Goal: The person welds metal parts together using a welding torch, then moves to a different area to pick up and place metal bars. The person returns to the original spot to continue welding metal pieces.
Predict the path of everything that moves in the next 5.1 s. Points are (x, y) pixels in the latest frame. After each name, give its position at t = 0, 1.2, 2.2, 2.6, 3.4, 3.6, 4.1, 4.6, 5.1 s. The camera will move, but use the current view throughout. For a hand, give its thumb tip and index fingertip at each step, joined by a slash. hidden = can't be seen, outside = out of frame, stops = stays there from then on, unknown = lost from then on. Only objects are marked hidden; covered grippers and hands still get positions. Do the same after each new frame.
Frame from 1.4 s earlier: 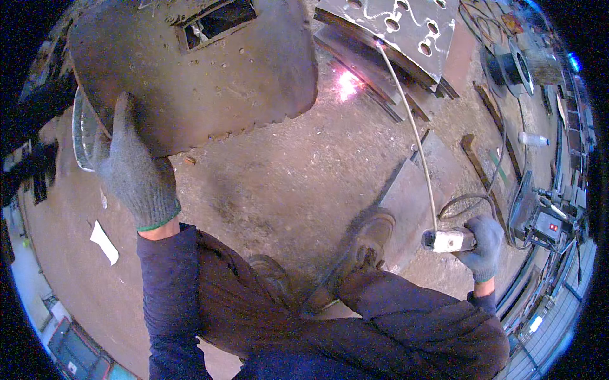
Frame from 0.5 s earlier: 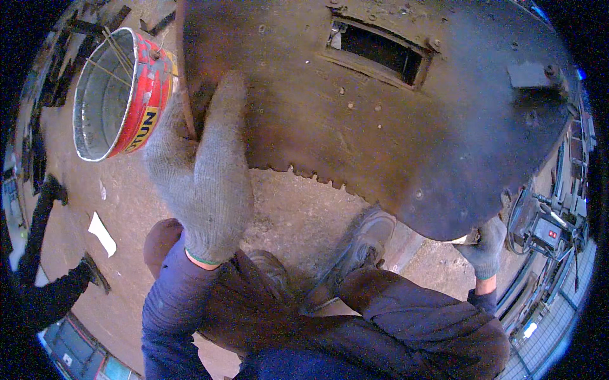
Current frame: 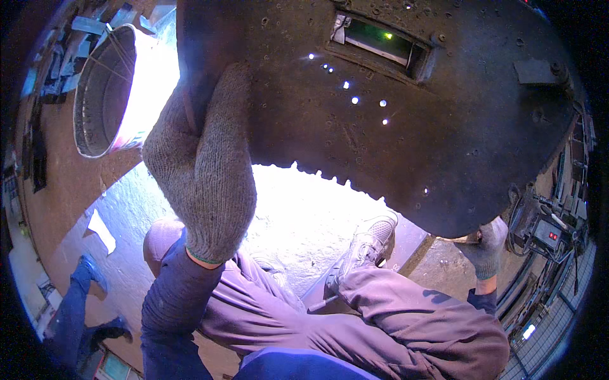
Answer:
dark handheld welding shield: (376, 104) (137, 173) hidden hidden hidden hidden outside outside outside
welding electrode holder with rod: (468, 237) (525, 202) hidden hidden hidden hidden hidden outside outside
left hand: (234, 82)/(224, 65) (54, 223)/(71, 213) unknown
right hand: (452, 235)/(471, 216) (520, 203)/(522, 181) unknown

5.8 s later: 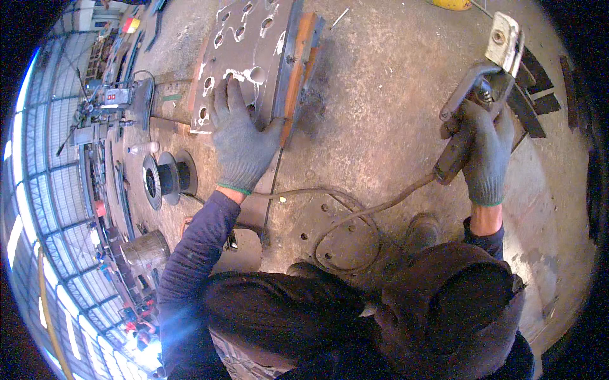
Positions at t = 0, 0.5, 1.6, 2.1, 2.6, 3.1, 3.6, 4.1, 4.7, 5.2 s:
dark handheld welding shield: (238, 250) (238, 250) (238, 250) (229, 240) (201, 238) (217, 232) (196, 241) stops
welding electrode holder with rod: (483, 90) (502, 85) (396, 205) (438, 213) (420, 217) (436, 188) (462, 188) (450, 184) (442, 194) (435, 192)
left hand: (277, 117)/(233, 81) (289, 107)/(251, 72) (232, 271)/(239, 268) (241, 259)/(243, 257) (205, 264)/(205, 258) (207, 249)/(201, 250) (198, 119)/(217, 122) (205, 113)/(216, 116) stops
right hand: (466, 100)/(462, 99) (485, 96)/(485, 93) (420, 203)/(409, 186) (452, 221)/(450, 202) (437, 226)/(427, 208) (434, 203)/(439, 181) (448, 202)/(456, 181) (446, 197)/(440, 169) (437, 208)/(434, 185) (428, 204)/(424, 184)

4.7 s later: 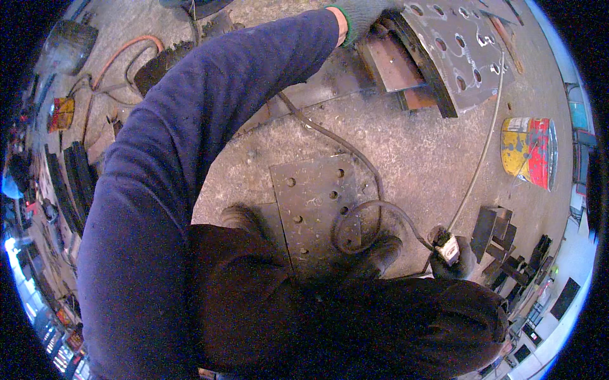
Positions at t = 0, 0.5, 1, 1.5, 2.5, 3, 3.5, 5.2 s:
dark handheld welding shield: (162, 65) (162, 65) (162, 65) (162, 65) (213, 89) (203, 81) (224, 60) (347, 109)
welding electrode holder with rod: (447, 249) (451, 245) (446, 248) (405, 253) (472, 261) (419, 261) (405, 257) (403, 259)
left hand: (400, 2)/(399, 13) (402, 3)/(393, 15) (405, 3)/(403, 13) outside (191, 121)/(183, 113) (171, 118)/(163, 114) (168, 93)/(168, 80) (237, 99)/(234, 75)
right hand: (434, 253)/(447, 240) (435, 247)/(451, 236) (433, 251)/(445, 238) (427, 239)/(434, 231) (459, 262)/(472, 241) (414, 263)/(426, 255) (407, 268)/(418, 259) (405, 266)/(418, 252)

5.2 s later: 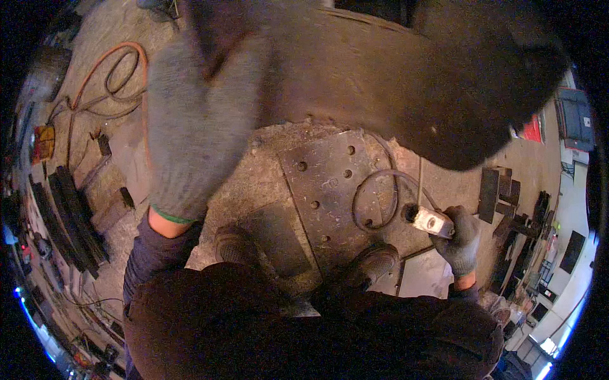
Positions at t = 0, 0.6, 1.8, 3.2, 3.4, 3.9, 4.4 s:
dark handheld welding shield: (371, 66) (242, 23) (411, 84) (321, 49) (273, 32) (263, 29) (380, 59)
welding electrode holder with rod: (431, 222) (433, 210) (439, 207) (432, 213) (435, 210) (436, 207) (435, 203)
left hand: (271, 48)/(258, 31) (147, 58)/(147, 33) (306, 47)/(287, 46) (212, 23)/(193, 6) (173, 32)/(161, 17) (165, 27)/(158, 16) (244, 27)/(231, 28)

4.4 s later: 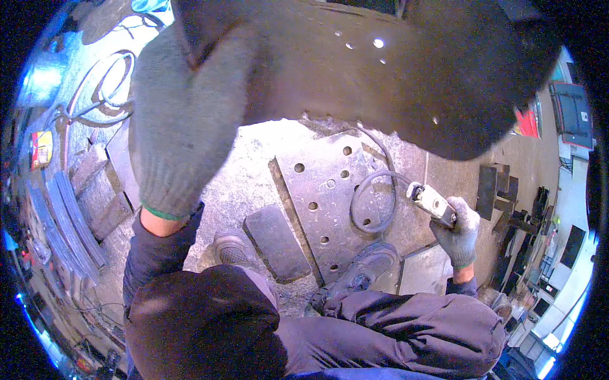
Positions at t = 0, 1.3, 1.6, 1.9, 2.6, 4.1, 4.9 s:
dark handheld welding shield: (371, 62) (415, 95) (414, 93) (415, 93) (415, 92) (206, 26) (205, 30)
left hand: (235, 34)/(222, 35) (337, 50)/(324, 41) (328, 60)/(321, 50) (337, 63)/(329, 52) (312, 58)/(310, 47) (137, 40)/(130, 34) (137, 46)/(132, 45)

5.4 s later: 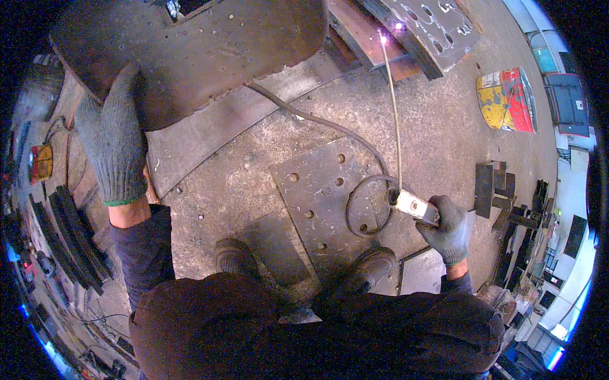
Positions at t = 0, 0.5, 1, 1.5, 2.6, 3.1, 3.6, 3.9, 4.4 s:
dark handheld welding shield: (190, 47) (191, 50) (193, 53) (214, 50) (390, 92) (382, 87) (376, 83) (362, 73) (325, 67)
welding electrode holder with rod: (415, 207) (417, 207) (419, 208) (425, 204) (428, 202) (448, 213) (415, 202) (476, 205) (517, 210)
left hand: (128, 70)/(122, 66) (130, 75)/(127, 63) (130, 72)/(126, 68) (142, 66)/(136, 57) (311, 42)/(282, 27) (280, 59)/(267, 60) (264, 63)/(251, 62) (248, 56)/(241, 44) (205, 54)/(200, 41)
right hand: (418, 221)/(428, 204) (421, 222)/(431, 204) (421, 222)/(431, 203) (427, 219)/(437, 202) (430, 219)/(438, 201) (437, 218)/(441, 205) (424, 219)/(432, 199) (453, 221)/(457, 204) (515, 214)/(509, 196)

